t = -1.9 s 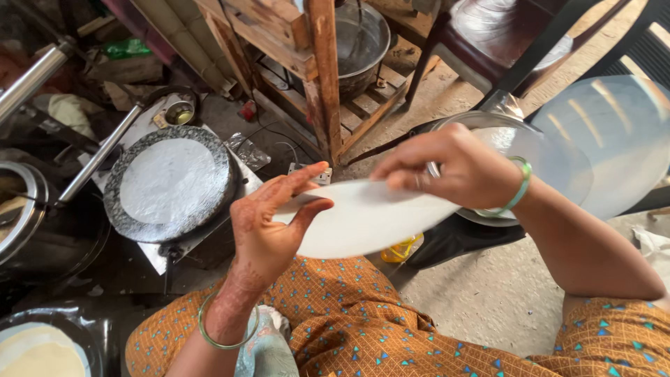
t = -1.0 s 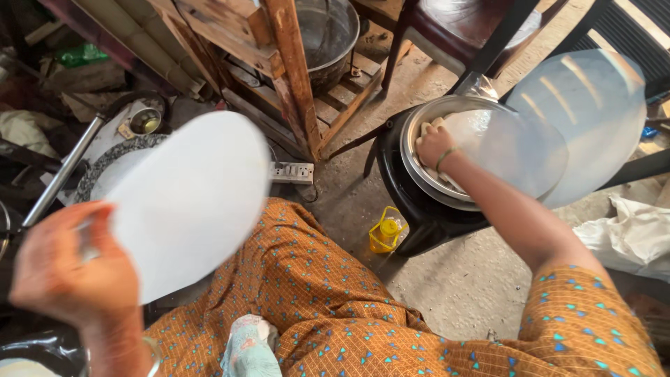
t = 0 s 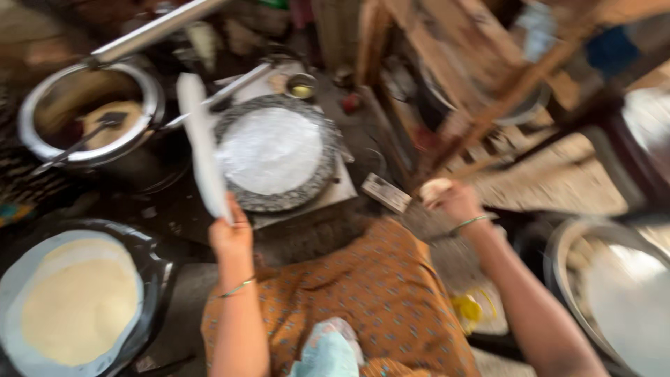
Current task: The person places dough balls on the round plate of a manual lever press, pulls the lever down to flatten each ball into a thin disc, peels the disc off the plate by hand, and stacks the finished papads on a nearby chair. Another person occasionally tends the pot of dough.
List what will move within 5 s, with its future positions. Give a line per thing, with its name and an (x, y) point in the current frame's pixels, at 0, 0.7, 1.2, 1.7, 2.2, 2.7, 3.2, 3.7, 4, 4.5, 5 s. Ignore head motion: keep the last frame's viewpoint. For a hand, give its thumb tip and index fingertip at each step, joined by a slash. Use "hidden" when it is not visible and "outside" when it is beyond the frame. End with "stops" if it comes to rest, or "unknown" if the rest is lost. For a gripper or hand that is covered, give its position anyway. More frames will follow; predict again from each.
translucent round plastic sheet: (204, 147) (231, 155) (240, 166) (230, 167) (206, 158) (204, 151) (280, 158) (302, 168) (216, 162) (218, 161) (221, 156)
piece of papad dough: (433, 190) (289, 186) (294, 183) (294, 183) (294, 183) (294, 183) (294, 183) (294, 183) (294, 183) (308, 188) (278, 150)
left hand: (223, 204)/(224, 191) (227, 208)/(225, 200) (232, 213)/(229, 208) (218, 205)/(204, 202) (195, 202)/(183, 195) (193, 201)/(184, 194) (237, 186)/(237, 176) (252, 188)/(255, 178) (200, 203)/(200, 195) (205, 205)/(205, 196) (208, 202)/(207, 193)
right hand: (435, 192)/(426, 189) (279, 223)/(295, 180) (319, 114)/(322, 127) (290, 80)/(307, 92) (310, 163)/(302, 149) (302, 164)/(290, 161) (266, 191)/(255, 164) (269, 193)/(257, 171) (295, 165)/(299, 156) (308, 188)/(315, 184) (293, 165)/(299, 143)

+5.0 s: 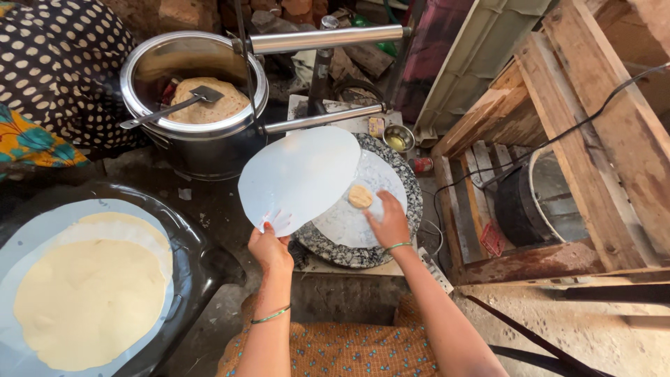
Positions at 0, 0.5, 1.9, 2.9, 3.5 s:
translucent round plastic sheet: (299, 178) (302, 178) (307, 176) (328, 161) (349, 192)
left hand: (267, 220)/(268, 209) (269, 217)/(271, 207) (272, 212)/(275, 203) (325, 220)/(337, 199) (371, 236)/(347, 206)
right hand: (365, 215)/(379, 195) (345, 182)/(345, 165) (330, 195)/(333, 179) (388, 252)/(384, 255) (376, 239)/(375, 246)

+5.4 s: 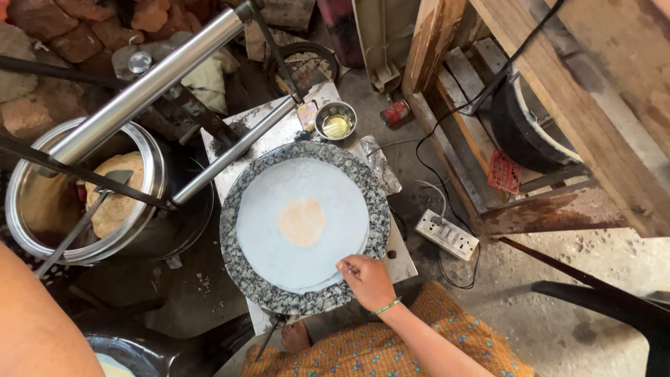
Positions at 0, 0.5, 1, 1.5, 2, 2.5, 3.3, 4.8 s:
steel roller press frame: hidden hidden (292, 219) (294, 208) (292, 211) (294, 210) (298, 207) (293, 211)
dark red lever rod: (576, 274) (576, 274) (576, 274) (556, 261) (567, 272) (526, 255) (512, 255) (507, 253)
right hand: (339, 265)/(341, 266) (358, 248)/(356, 248) (525, 193)/(514, 192) (599, 267)/(636, 257) (591, 283)/(600, 282) (531, 258)/(538, 252) (511, 265)/(531, 267) (522, 263)/(530, 276)

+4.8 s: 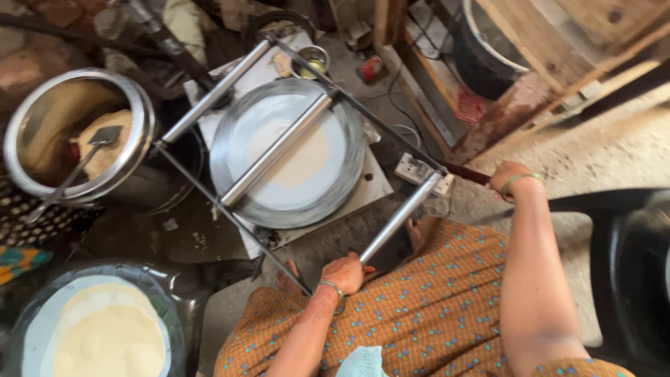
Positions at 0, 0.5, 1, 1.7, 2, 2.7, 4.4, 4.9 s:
dark red lever rod: (476, 177) (476, 180) (474, 187) (468, 188) (464, 182) (539, 191) stops
right hand: (489, 183)/(497, 193) (491, 185)/(490, 193) (494, 191)/(494, 199) (488, 196)/(487, 194) (485, 185)/(488, 179) (585, 191)/(578, 190) (334, 181)/(352, 169) (338, 190)/(351, 186)

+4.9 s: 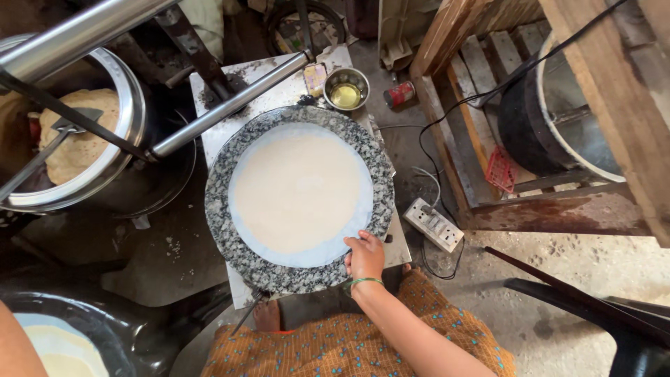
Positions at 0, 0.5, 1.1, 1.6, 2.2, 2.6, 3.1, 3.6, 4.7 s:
translucent round plastic sheet: (300, 194) (301, 191) (304, 197) (189, 192) (206, 284) (196, 260) (246, 241) (277, 247) (303, 199)
translucent round plastic sheet: hidden hidden (347, 207) (303, 188) (306, 182) (316, 182) (336, 132) (52, 343) outside
piece of papad dough: (296, 193) (296, 193) (296, 193) (296, 193) (300, 181) (310, 182) (328, 139) (30, 357) outside
steel roller press frame: hidden (126, 12) (134, 26) stops
right hand: (347, 238)/(360, 231) (350, 216)/(353, 218) (355, 200)/(344, 199) (357, 197)/(353, 196) (343, 200)/(340, 198) (307, 247)/(309, 215) (383, 175)/(379, 169) (136, 341)/(88, 335) (394, 188)/(397, 192)

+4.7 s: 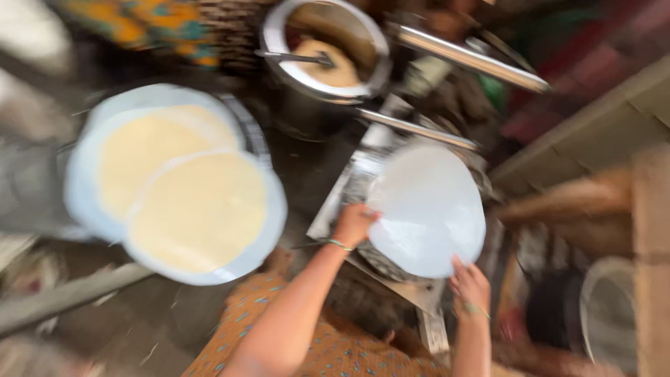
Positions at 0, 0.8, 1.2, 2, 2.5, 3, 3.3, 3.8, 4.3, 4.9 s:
translucent round plastic sheet: (426, 209) (411, 214) stops
left hand: (386, 213)/(382, 216) (365, 212)/(357, 225) (356, 210)/(356, 185) (363, 210)/(358, 185) (369, 204)/(357, 198) (369, 208)/(329, 164) (371, 209)/(335, 167) (366, 222)/(345, 180) (383, 257)/(389, 222) outside
right hand: (457, 260)/(454, 265) (430, 273)/(426, 283) (461, 195)/(468, 197) (416, 240)/(418, 220) (388, 209)/(395, 188) (402, 203)/(422, 188) (376, 220)/(392, 198) outside outside outside

